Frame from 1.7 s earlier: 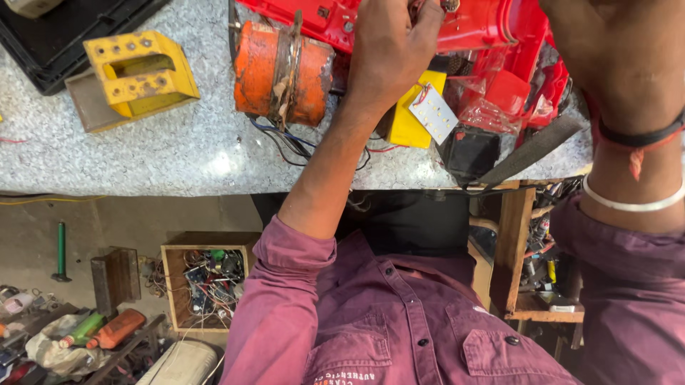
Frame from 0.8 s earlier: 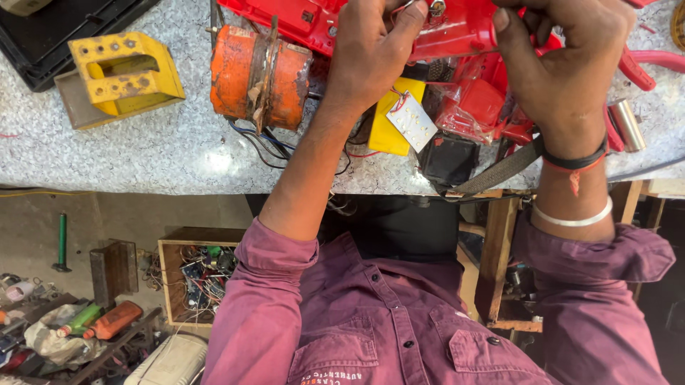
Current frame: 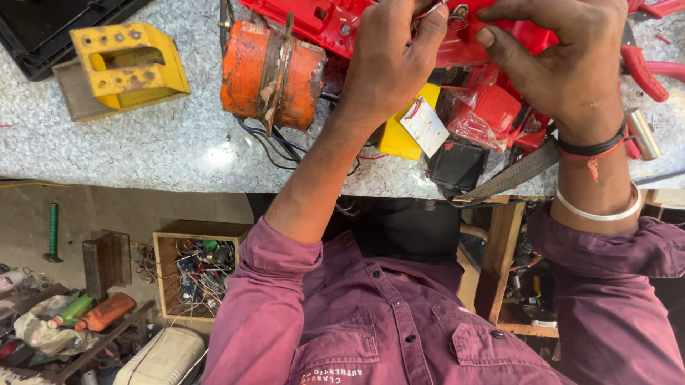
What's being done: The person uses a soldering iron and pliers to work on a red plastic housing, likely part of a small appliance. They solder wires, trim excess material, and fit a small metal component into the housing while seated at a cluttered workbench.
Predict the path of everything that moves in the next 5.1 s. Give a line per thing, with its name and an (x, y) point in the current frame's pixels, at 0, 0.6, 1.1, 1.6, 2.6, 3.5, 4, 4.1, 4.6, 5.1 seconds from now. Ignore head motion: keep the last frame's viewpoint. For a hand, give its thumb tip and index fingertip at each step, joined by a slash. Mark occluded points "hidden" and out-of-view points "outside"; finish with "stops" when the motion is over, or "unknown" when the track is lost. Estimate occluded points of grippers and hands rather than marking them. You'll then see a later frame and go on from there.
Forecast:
red plastic housing half with metal fitting: (476, 34) (471, 37) (484, 16) (484, 26) (482, 22) outside outside outside outside outside
left hand: (443, 7)/(435, 6) (452, 20)/(447, 1) (443, 8)/outside (454, 8)/outside outside/(439, 7) (548, 68)/(572, 32) (532, 28)/outside (510, 16)/outside outside outside
right hand: (497, 41)/(497, 23) (503, 49)/(498, 30) (493, 60)/(475, 32) (519, 39)/(509, 13) (533, 11)/outside outside outside outside outside outside

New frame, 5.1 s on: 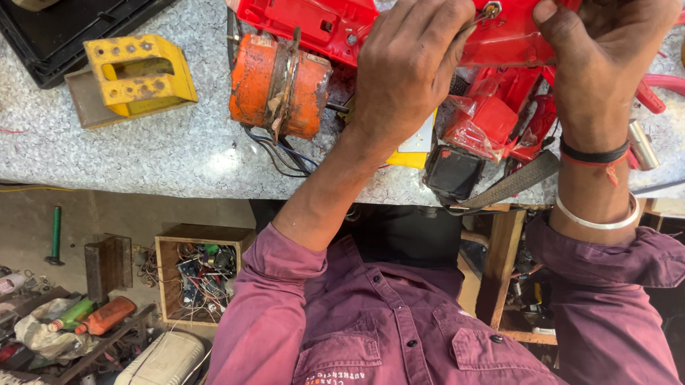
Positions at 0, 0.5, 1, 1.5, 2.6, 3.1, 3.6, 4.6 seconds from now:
red plastic housing half with metal fitting: (508, 34) (506, 41) (502, 47) (504, 58) (499, 67) (479, 51) (479, 46) (454, 42)
left hand: (475, 24)/(470, 7) (476, 30)/(475, 2) (466, 36)/(465, 8) (467, 39)/(458, 32) (469, 48)/(457, 43) (442, 48)/(427, 43) (441, 46)/(425, 38) (414, 44)/(405, 33)
right hand: (550, 15)/(579, 4) (547, 19)/(549, 23) (552, 21)/(559, 31) (558, 40)/(566, 60) (570, 48)/(574, 63) outside outside outside

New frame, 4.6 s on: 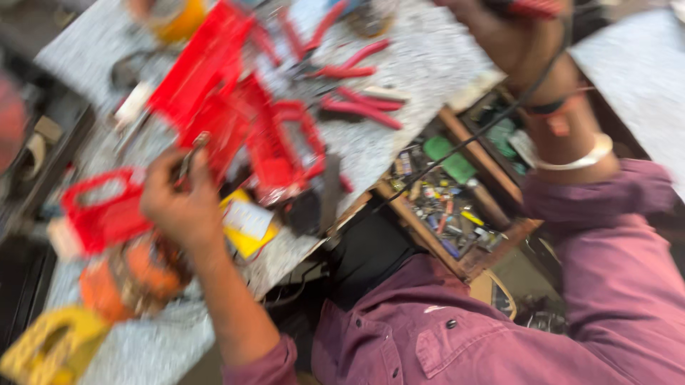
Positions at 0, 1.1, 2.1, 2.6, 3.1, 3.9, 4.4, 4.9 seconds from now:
red and black soldering iron: (524, 6) (301, 128) (429, 29) (493, 31) (661, 93) (545, 78) (450, 80) (356, 81)
left hand: (199, 155)/(186, 156) (196, 164)/(180, 170) (211, 133)/(201, 136) (208, 142)/(194, 141) (481, 83)/(486, 70) (447, 33)/(434, 25) (449, 64)/(429, 51) (215, 126)/(194, 125)
right hand: (451, 1)/outside (299, 145)/(289, 120) (443, 32)/(435, 39) (534, 53)/(519, 35) (654, 118)/(679, 102) (532, 93)/(534, 76) unknown

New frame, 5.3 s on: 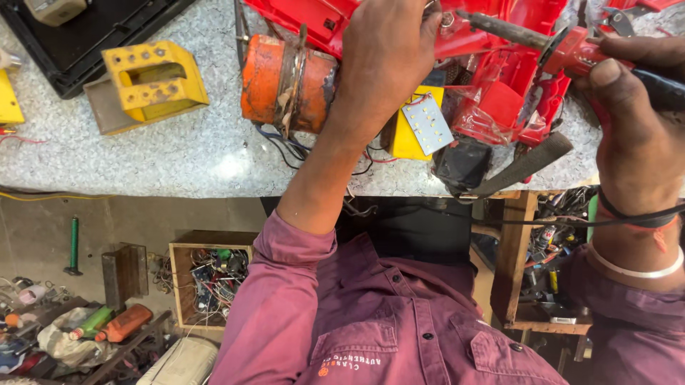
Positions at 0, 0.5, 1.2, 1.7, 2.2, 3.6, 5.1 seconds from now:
red plastic housing half with metal fitting: (466, 30) (470, 29) (466, 32) (450, 35) (461, 40) (488, 21) (506, 48)
red and black soldering iron: (573, 53) (557, 67) (552, 67) (528, 78) (554, 74) outside hidden
left hand: (437, 15)/(428, 0) (440, 13)/outside (436, 11)/(427, 11) (430, 15)/(422, 18) (439, 12)/(424, 24) (458, 24)/outside (479, 38)/(489, 7)
right hand: (607, 74)/(610, 54) (584, 88)/(593, 77) (587, 83)/(587, 72) (543, 107)/(562, 92) (583, 107)/(583, 88) outside (523, 67)/(528, 48)

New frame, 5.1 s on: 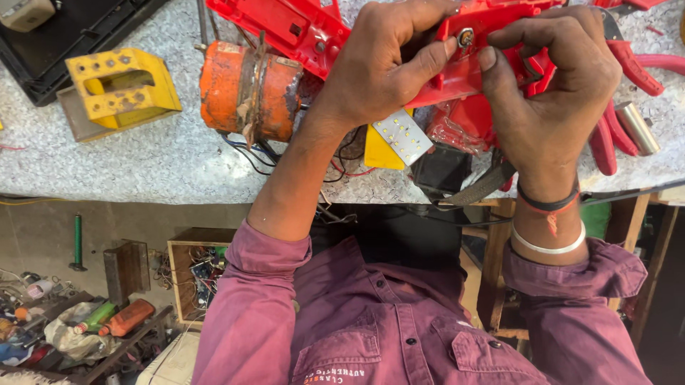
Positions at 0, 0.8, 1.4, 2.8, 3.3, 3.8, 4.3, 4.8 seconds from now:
red plastic housing half with metal fitting: (476, 53) (470, 58) (473, 63) (421, 17) (474, 10) (475, 18) (463, 19) (469, 19)
left hand: (451, 42)/(462, 8) (464, 50)/(472, 4) (473, 48)/(454, 40) outside/(385, 18) (441, 3)/outside (445, 17)/outside (438, 14)/outside (445, 27)/outside
right hand: (501, 71)/(505, 52) (498, 81)/(494, 65) (506, 75)/(509, 71) (499, 19)/(513, 9) (525, 4)/outside (489, 16)/outside (498, 3)/(516, 4) (498, 10)/(514, 27)

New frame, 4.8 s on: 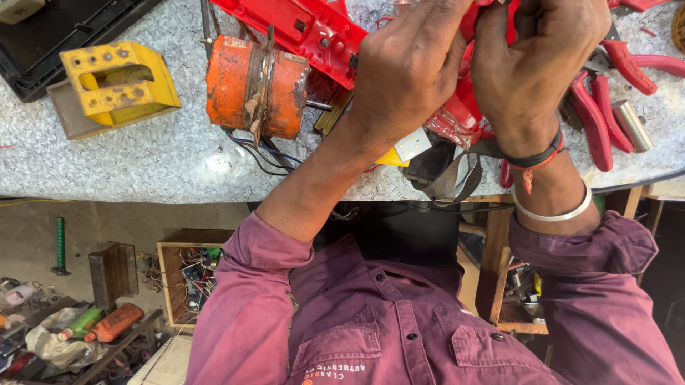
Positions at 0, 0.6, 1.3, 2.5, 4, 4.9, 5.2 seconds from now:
red plastic housing half with metal fitting: (476, 19) (430, 6) (400, 9) (467, 9) outside outside outside
pliers with pinkish-red handles: (592, 109) (592, 109) (592, 109) (592, 109) (592, 109) (556, 99) (647, 115)
left hand: (453, 27)/outside outside outside (447, 7)/outside outside outside outside
right hand: (503, 12)/(519, 28) outside/(531, 11) outside/(524, 11) (481, 12)/(499, 24) (593, 85)/(632, 67) (520, 132)/(581, 92) (656, 133)/(608, 87)

